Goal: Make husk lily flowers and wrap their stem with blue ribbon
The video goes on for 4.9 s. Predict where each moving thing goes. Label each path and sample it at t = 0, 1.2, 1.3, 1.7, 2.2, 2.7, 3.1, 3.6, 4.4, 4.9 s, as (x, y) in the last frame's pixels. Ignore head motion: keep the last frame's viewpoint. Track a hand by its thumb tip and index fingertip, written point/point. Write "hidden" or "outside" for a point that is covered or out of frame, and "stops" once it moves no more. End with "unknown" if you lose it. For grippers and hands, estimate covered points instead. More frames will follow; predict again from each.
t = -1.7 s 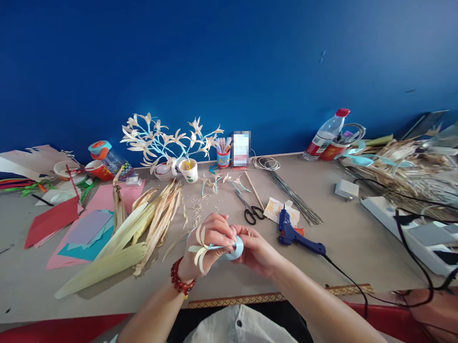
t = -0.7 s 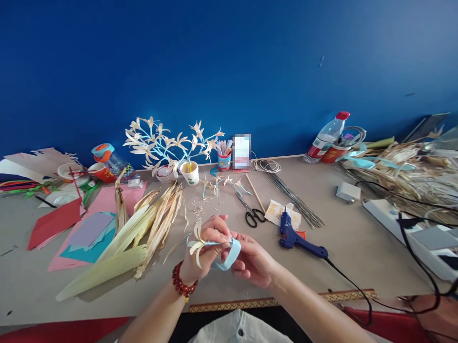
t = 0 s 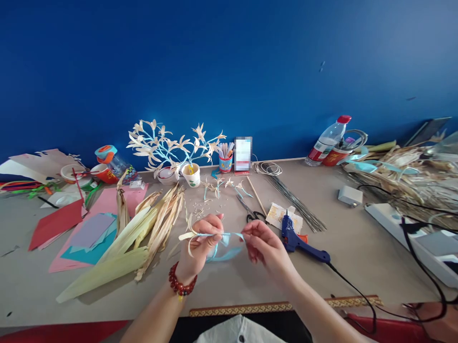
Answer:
husk lily flower with blue-wrapped stem: (198, 234) (208, 237) (208, 239) (210, 242) (211, 244) (214, 244) (215, 244) (211, 242) (206, 252) (206, 248)
spool of light blue ribbon: (225, 248) (228, 260) (230, 260) (237, 253) (237, 251) (238, 247) (237, 247) (241, 246) (241, 267) (242, 267)
left hand: (219, 235)/(218, 237) (230, 241)/(231, 244) (231, 242)/(232, 245) (233, 246)/(235, 249) (234, 247)/(236, 249) (234, 245)/(237, 247) (233, 243)/(236, 247) (230, 244)/(233, 246) (229, 247)/(234, 250) (229, 246)/(235, 250)
right hand: (246, 234)/(247, 232) (246, 250)/(240, 257) (246, 251)/(240, 256) (246, 240)/(245, 241) (244, 238)/(243, 239) (241, 234)/(241, 234) (240, 233)/(240, 234) (245, 232)/(242, 234) (256, 261)/(246, 258) (258, 260)/(250, 258)

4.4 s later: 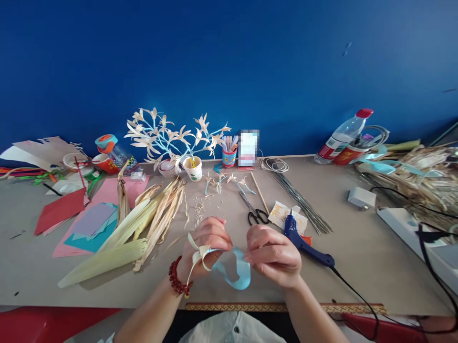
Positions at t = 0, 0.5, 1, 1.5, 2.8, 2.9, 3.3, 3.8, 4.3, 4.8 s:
husk lily flower with blue-wrapped stem: (203, 252) (203, 248) (198, 241) (205, 235) (208, 230) (209, 230) (208, 230) (209, 228) (213, 228) (217, 225)
spool of light blue ribbon: (239, 271) (241, 270) (221, 262) (222, 257) (227, 257) (229, 257) (229, 258) (228, 257) (227, 259) (225, 255)
left hand: (228, 248)/(233, 251) (228, 247)/(234, 252) (223, 248)/(228, 253) (225, 243)/(228, 245) (226, 237)/(231, 242) (227, 237)/(232, 242) (228, 236)/(231, 240) (228, 238)/(230, 241) (230, 244)/(234, 240) (229, 238)/(228, 240)
right hand: (256, 265)/(245, 262) (258, 264)/(249, 263) (255, 268)/(251, 268) (237, 239)/(236, 250) (231, 232)/(230, 243) (232, 232)/(229, 241) (234, 233)/(230, 241) (234, 234)/(231, 241) (235, 244)/(236, 247) (233, 243)/(230, 247)

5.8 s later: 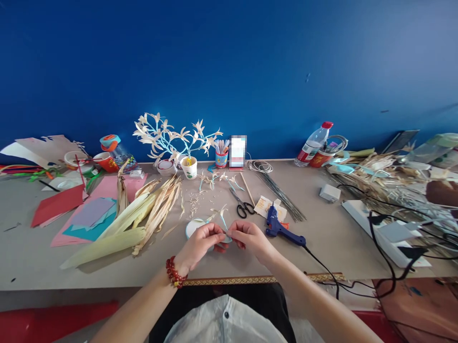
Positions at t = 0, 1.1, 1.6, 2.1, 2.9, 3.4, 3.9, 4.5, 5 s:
husk lily flower with blue-wrapped stem: (223, 217) (213, 219) (211, 221) (214, 220) (216, 222) stops
black-handled scissors: (241, 204) (241, 204) (241, 204) (241, 205) (236, 212) (261, 272) (244, 265) stops
left hand: (227, 234)/(225, 237) (224, 234)/(221, 239) (224, 233)/(221, 239) (224, 233)/(221, 238) (228, 236)/(223, 241) (227, 242)/(224, 245) stops
right hand: (226, 231)/(231, 238) (222, 230)/(228, 236) (222, 230)/(226, 235) (246, 210)/(251, 210) (245, 216)/(244, 216) (255, 277)/(272, 285) (236, 267)/(252, 277) stops

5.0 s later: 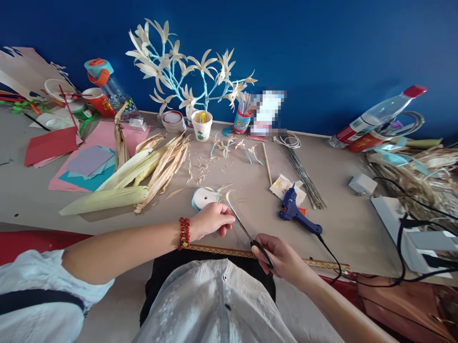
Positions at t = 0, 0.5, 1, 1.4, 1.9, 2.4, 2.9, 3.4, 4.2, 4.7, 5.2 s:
husk lily flower with blue-wrapped stem: (228, 198) (225, 194) (224, 187) stops
black-handled scissors: (253, 243) (253, 236) (251, 226) (250, 227) (250, 226) (250, 225) (249, 226) (245, 222) (245, 218) (247, 221) (250, 222)
left hand: (235, 219)/(233, 223) (235, 215)/(233, 218) (234, 207)/(231, 210) (234, 207)/(230, 210) (235, 208)/(230, 211) (232, 211)/(230, 211) (233, 210)/(230, 212) (234, 209)/(231, 210) (231, 210)/(228, 210) (232, 210)/(229, 210) (234, 210)/(229, 210)
right hand: (246, 247)/(263, 257) (244, 239)/(259, 249) (244, 229)/(258, 239) (242, 232)/(259, 239) (240, 232)/(256, 240) (245, 226)/(253, 239) (241, 227)/(253, 239) (239, 226)/(251, 237) (244, 218)/(249, 234) (242, 224)/(252, 236) (242, 226)/(255, 237)

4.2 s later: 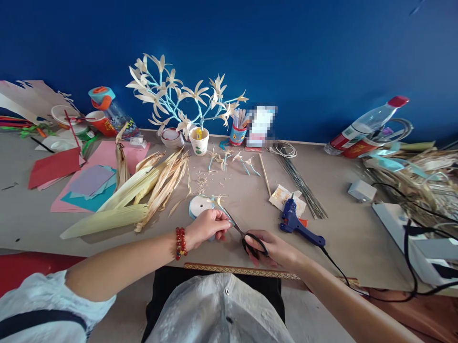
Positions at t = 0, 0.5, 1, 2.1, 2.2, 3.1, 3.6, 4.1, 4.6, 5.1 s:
husk lily flower with blue-wrapped stem: (219, 202) (218, 203) (221, 202) (227, 198) (227, 198) (230, 178) (224, 173) (216, 176) (217, 177) (189, 178)
spool of light blue ribbon: (201, 207) (200, 207) (201, 207) (199, 205) (211, 215) (219, 222) stops
black-handled scissors: (244, 235) (245, 238) (247, 239) (249, 235) (249, 235) (255, 246) (249, 213) stops
left hand: (230, 225)/(228, 225) (232, 225)/(229, 225) (234, 225)/(228, 226) (223, 222)/(227, 221) (216, 215)/(221, 208) (234, 186)/(235, 191) (229, 180)/(234, 184) (225, 185)/(231, 188) (222, 182)/(226, 188) (191, 187)/(196, 196)
right hand: (243, 235)/(250, 250) (242, 240)/(253, 252) (242, 243)/(256, 253) (240, 240)/(257, 246) (241, 239)/(257, 245) (249, 267)/(257, 246) (257, 220)/(258, 210) (235, 206)/(239, 197) (250, 205)/(250, 197) (303, 231)/(304, 209)

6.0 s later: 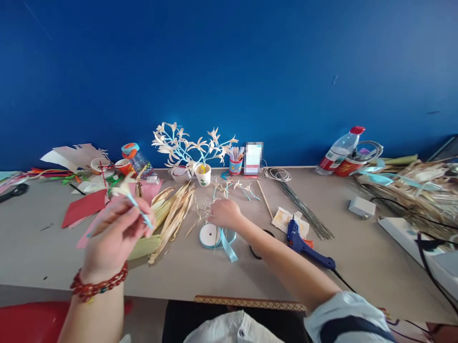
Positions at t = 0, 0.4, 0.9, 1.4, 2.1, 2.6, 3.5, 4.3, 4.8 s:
husk lily flower with blue-wrapped stem: (132, 198) (136, 199) (144, 200) (160, 197) (225, 205) (223, 204) (219, 203) (209, 200) (210, 201)
spool of light blue ribbon: (210, 235) (210, 235) (210, 235) (198, 243) (179, 236) stops
dark blue hot glue gun: (302, 245) (302, 245) (302, 245) (302, 245) (300, 244) (303, 231) (312, 217) (250, 216) (248, 218)
left hand: (135, 209)/(143, 210) (141, 211)/(150, 214) (147, 210)/(157, 211) (165, 208)/(174, 211) (226, 214)/(230, 214) (225, 210)/(227, 209) (222, 210)/(224, 209) (214, 204)/(214, 205) (216, 206)/(215, 207)
right hand: (210, 217)/(212, 216) (199, 202)/(200, 205) (201, 201)/(200, 205) (202, 255)/(203, 234) (310, 253)/(304, 237) (314, 236)/(306, 229) (314, 226)/(311, 219) (248, 231)/(248, 230) (248, 234)/(252, 235)

